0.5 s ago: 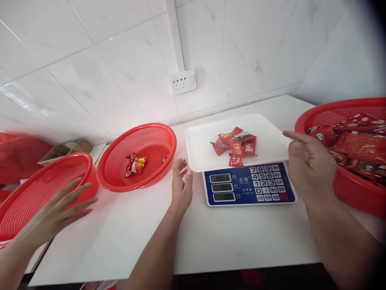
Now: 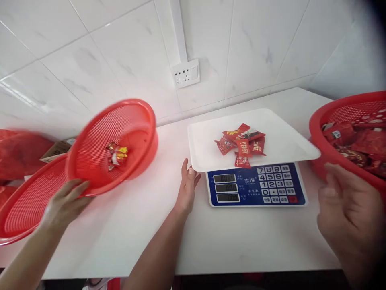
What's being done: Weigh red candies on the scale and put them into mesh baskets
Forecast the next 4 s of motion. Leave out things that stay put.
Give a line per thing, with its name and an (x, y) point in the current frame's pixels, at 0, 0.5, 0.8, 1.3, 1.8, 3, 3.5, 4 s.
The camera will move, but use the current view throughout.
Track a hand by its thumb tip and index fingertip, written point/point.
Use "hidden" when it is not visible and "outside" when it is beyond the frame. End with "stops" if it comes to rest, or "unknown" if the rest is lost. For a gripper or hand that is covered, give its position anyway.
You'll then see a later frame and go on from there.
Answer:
red mesh basket: (30, 200) (30, 200) (30, 200) (30, 200) (108, 180) (144, 208) stops
bunch of red and yellow candies: (239, 140) (239, 140) (239, 140) (239, 140) (239, 140) (248, 136) (243, 131) (161, 154)
left hand: (190, 167)/(186, 157) (187, 167)/(185, 157) (184, 166)/(184, 156) (185, 172)/(182, 160) (149, 175)/(141, 168) (266, 144)/(240, 132) (247, 135)/(233, 128) (168, 160)/(157, 147)
right hand: (318, 184)/(325, 160) (304, 157)/(278, 153) (302, 158)/(275, 157) (310, 157)/(284, 160) (298, 162)/(284, 161) (297, 166)/(291, 159) stops

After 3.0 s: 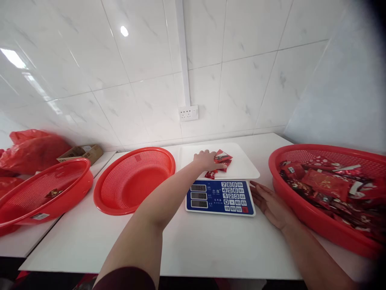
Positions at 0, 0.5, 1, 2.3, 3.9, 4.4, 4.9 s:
bunch of red and yellow candies: (218, 159) (213, 155) (156, 160) (137, 174) stops
left hand: (229, 166)/(217, 157) (218, 158)/(212, 153) (161, 165)/(157, 156) (216, 171)/(212, 161) unknown
right hand: (254, 187)/(250, 182) (254, 187)/(250, 182) (253, 188)/(249, 182) (253, 187)/(251, 182) (263, 201)/(261, 190) (350, 218)/(323, 202) (304, 191)/(308, 195)

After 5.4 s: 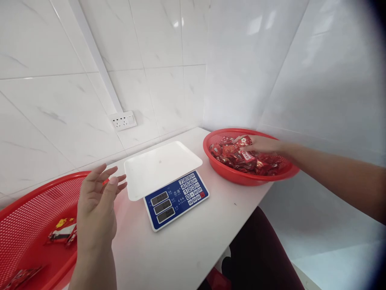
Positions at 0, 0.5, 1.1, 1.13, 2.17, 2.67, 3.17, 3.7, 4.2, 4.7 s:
small red candy with white label: hidden (203, 148) (162, 170) stops
red patterned candy packet: (244, 143) (203, 134) (169, 158) (170, 161) (175, 165) stops
left hand: (116, 176)/(106, 164) (103, 181)/(93, 170) (74, 187)/(65, 176) (74, 187)/(65, 176) (82, 187)/(74, 176) (97, 186)/(90, 175) (102, 182)/(96, 174) (104, 181)/(99, 174) (105, 182)/(101, 174) (108, 183)/(106, 175)
right hand: (241, 151)/(235, 144) (199, 141)/(198, 139) (168, 153)/(172, 156) (169, 154)/(172, 155) unknown

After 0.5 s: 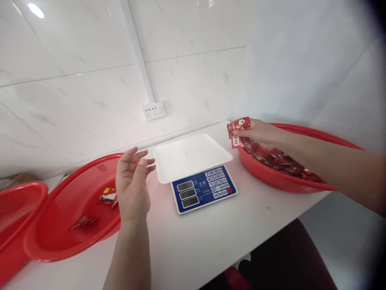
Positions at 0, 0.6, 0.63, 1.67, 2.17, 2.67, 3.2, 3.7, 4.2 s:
small red candy with white label: (236, 141) (188, 160) stops
red patterned candy packet: (239, 125) (197, 148) (198, 152) (202, 156) stops
left hand: (145, 159)/(137, 149) (125, 160)/(119, 151) (125, 160)/(119, 151) (132, 162)/(126, 152) (141, 163)/(136, 153) (145, 160)/(140, 153) (146, 160)/(142, 153) (147, 161)/(143, 153) (149, 161)/(147, 154)
right hand: (233, 134)/(231, 131) (196, 144)/(199, 147) (197, 145)/(200, 147) unknown

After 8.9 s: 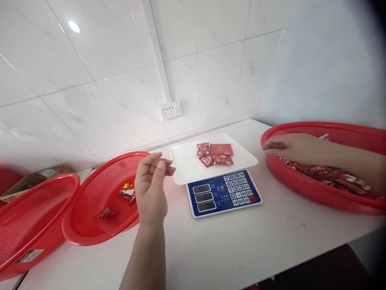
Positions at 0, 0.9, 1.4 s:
red patterned candy packet: (222, 160) (221, 157) (229, 167)
right hand: (264, 151)/(265, 153) (228, 157)/(225, 160) (199, 154)/(199, 145)

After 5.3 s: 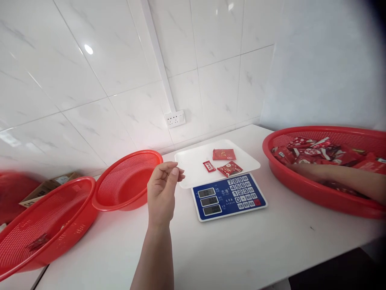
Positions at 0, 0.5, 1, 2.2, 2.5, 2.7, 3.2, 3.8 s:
dark red and silver candy: hidden hidden (328, 147) (211, 170) stops
left hand: (175, 168)/(177, 165) (176, 166)/(175, 163) (177, 166)/(175, 163) (169, 167)/(171, 164) (169, 167)/(171, 165) (170, 168)/(171, 165) (169, 168)/(171, 164) (164, 167)/(165, 164)

